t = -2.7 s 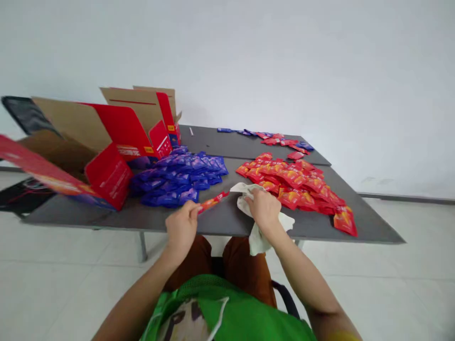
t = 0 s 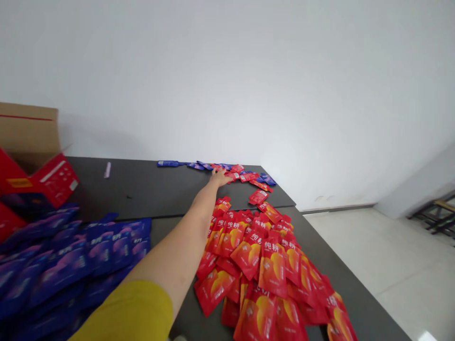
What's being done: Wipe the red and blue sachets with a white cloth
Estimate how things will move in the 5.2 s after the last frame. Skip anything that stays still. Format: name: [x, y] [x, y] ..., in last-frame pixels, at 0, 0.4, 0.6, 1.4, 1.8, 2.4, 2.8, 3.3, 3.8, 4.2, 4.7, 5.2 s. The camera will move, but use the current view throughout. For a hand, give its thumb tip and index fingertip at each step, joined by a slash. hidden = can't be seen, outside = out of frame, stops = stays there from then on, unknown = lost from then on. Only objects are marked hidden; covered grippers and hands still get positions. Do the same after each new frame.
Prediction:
red sachet: [230, 176] [228, 178] [211, 176] outside outside outside outside outside outside outside outside outside
left hand: [230, 180]/[224, 174] [220, 182]/[221, 180] [205, 177]/[205, 173] outside/[164, 293] outside outside outside outside outside outside outside outside

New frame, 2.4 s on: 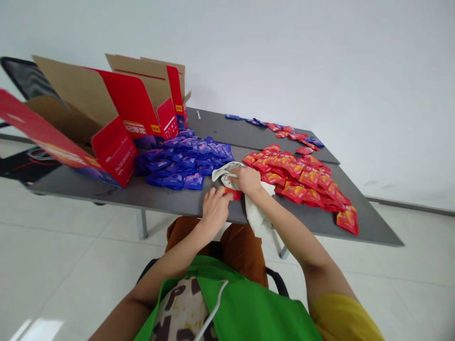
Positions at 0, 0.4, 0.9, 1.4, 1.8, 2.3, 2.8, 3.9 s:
white cloth: [247, 195] [245, 200] [248, 201] [255, 190] [259, 197] [235, 212] [226, 211] [244, 209]
red sachet: [233, 192] [232, 194] [232, 183] [240, 186] [220, 181] [219, 196] [231, 189] [214, 168]
left hand: [225, 201]/[232, 201] [226, 200]/[232, 201] [223, 202]/[232, 200] [241, 196]/[233, 182] [220, 182]/[222, 176] [214, 189]/[223, 188] [217, 190]/[223, 188] [211, 170]/[211, 166]
right hand: [229, 177]/[231, 173] [231, 181]/[230, 178] [231, 189]/[230, 188] [251, 167]/[252, 163] [262, 183]/[259, 177] [231, 185]/[229, 182] [217, 191]/[218, 187] [239, 186]/[242, 187]

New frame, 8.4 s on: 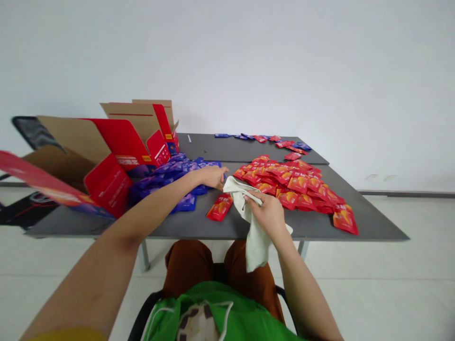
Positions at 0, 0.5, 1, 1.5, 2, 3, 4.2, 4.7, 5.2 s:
white cloth: [253, 218] [238, 200] [237, 219] [233, 221] [237, 215] [227, 216] [232, 224] [230, 216] [243, 220]
red sachet: [220, 207] [218, 202] [215, 209] [220, 199] [216, 210] [222, 197] [222, 197] [223, 196] [206, 202]
left hand: [225, 188]/[230, 176] [215, 227]/[215, 208] [213, 216]/[215, 219] [213, 220]/[215, 223] [213, 218]/[215, 223] [215, 196]/[219, 197] [218, 207]/[220, 203] [215, 209]/[220, 203] [199, 209]/[199, 200]
right hand: [246, 196]/[247, 191] [238, 190]/[239, 183] [219, 202]/[219, 198] [217, 211]/[211, 207] [218, 198]/[217, 194] [216, 208]/[213, 202] [217, 207]/[218, 202] [219, 216]/[218, 210] [230, 202]/[233, 200]

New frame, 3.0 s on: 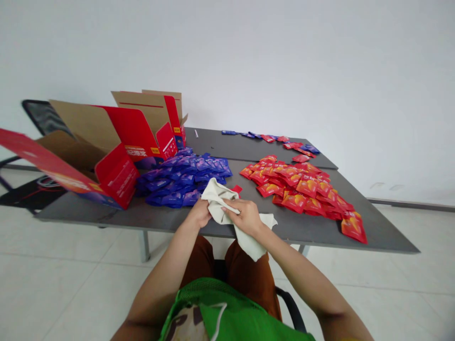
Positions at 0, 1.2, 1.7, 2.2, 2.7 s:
white cloth: [235, 216] [238, 225] [237, 217] [250, 221] [245, 223]
red sachet: [230, 196] [230, 197] [230, 196] [214, 201] [251, 158]
left hand: [223, 195]/[227, 196] [225, 206]/[227, 202] [222, 209]/[227, 202] [207, 207]/[207, 198] [252, 143]/[248, 136]
right hand: [224, 208]/[221, 201] [224, 207]/[225, 201] [226, 215]/[225, 209] [237, 202]/[240, 200] [232, 211]/[236, 211]

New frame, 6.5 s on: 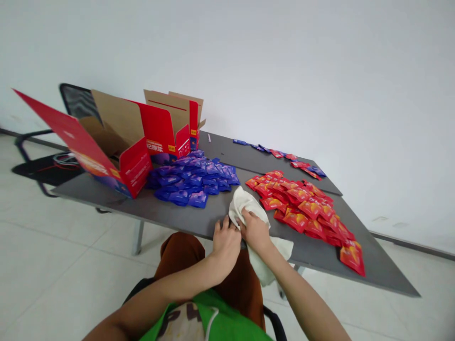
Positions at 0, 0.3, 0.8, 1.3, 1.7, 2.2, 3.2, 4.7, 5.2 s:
white cloth: [256, 229] [261, 229] [261, 227] [259, 225] [280, 218] [251, 225] [244, 230] [255, 230] [256, 229]
red sachet: [250, 201] [242, 216] [242, 220] [245, 222] [250, 211] [228, 219] [238, 207] [234, 208] [230, 221]
left hand: [235, 231]/[241, 227] [237, 228]/[239, 233] [235, 229]/[238, 229] [235, 226]/[235, 228] [251, 221]/[248, 212] [230, 210]/[234, 213] [232, 218]/[237, 212] [215, 226]/[225, 211] [232, 234]/[230, 214]
right hand: [241, 217]/[243, 209] [245, 201]/[248, 202] [245, 209]/[249, 210] [244, 212]/[244, 210] [277, 200]/[277, 205] [245, 219]/[247, 225] [229, 215]/[233, 221] [243, 210]/[247, 215] [256, 212]/[267, 226]

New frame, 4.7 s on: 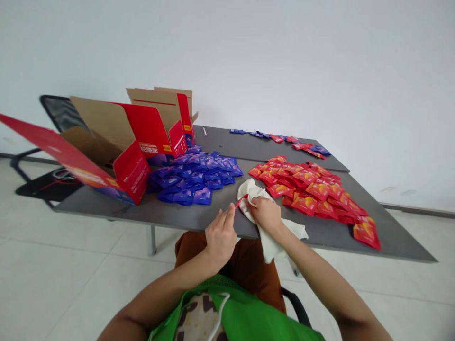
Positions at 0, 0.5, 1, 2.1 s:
white cloth: [264, 220] [266, 221] [242, 223] [233, 226]
red sachet: [240, 202] [239, 214] hidden [229, 178]
left hand: [224, 222]/[232, 205] [242, 227]/[237, 208] [230, 215]/[222, 200] [224, 171]/[223, 179]
right hand: [249, 202]/[254, 206] [264, 202]/[277, 216] [238, 207]/[244, 207] [235, 208]/[236, 207]

